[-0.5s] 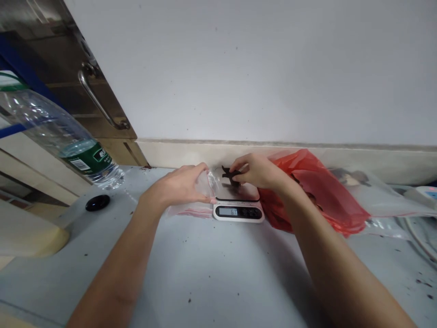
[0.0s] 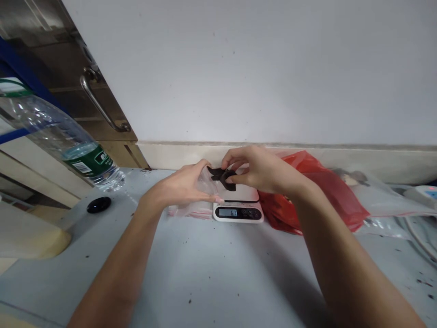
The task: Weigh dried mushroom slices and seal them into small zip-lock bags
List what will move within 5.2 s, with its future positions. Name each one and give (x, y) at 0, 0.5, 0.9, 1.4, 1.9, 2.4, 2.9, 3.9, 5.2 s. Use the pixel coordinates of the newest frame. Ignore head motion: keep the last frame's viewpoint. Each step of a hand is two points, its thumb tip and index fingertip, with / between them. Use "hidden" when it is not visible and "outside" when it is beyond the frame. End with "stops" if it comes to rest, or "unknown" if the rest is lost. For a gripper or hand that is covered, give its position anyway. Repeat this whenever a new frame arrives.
small clear zip-lock bag: (203, 190) (205, 185) (216, 182) (237, 183) (254, 197) (255, 189) (309, 193) (365, 184) (386, 191)
bunch of dark dried mushroom slices: (223, 177) (194, 200) (210, 194) (229, 195) (243, 204) (236, 197) (263, 203) hidden hidden
left hand: (226, 200)/(210, 178) (224, 191)/(215, 165) (222, 160)/(222, 155) (225, 161)/(225, 171) (237, 172)/(231, 190) (220, 156)/(218, 172) (240, 154)/(243, 166) (296, 194)/(295, 204) (278, 201)/(276, 217)
right hand: (230, 179)/(224, 174) (232, 166)/(220, 167) (225, 168)/(250, 167) (242, 169)/(246, 162) (239, 175)/(252, 185) (259, 165)/(268, 174) (303, 170)/(318, 178) (355, 202)/(335, 184) (295, 203)/(289, 198)

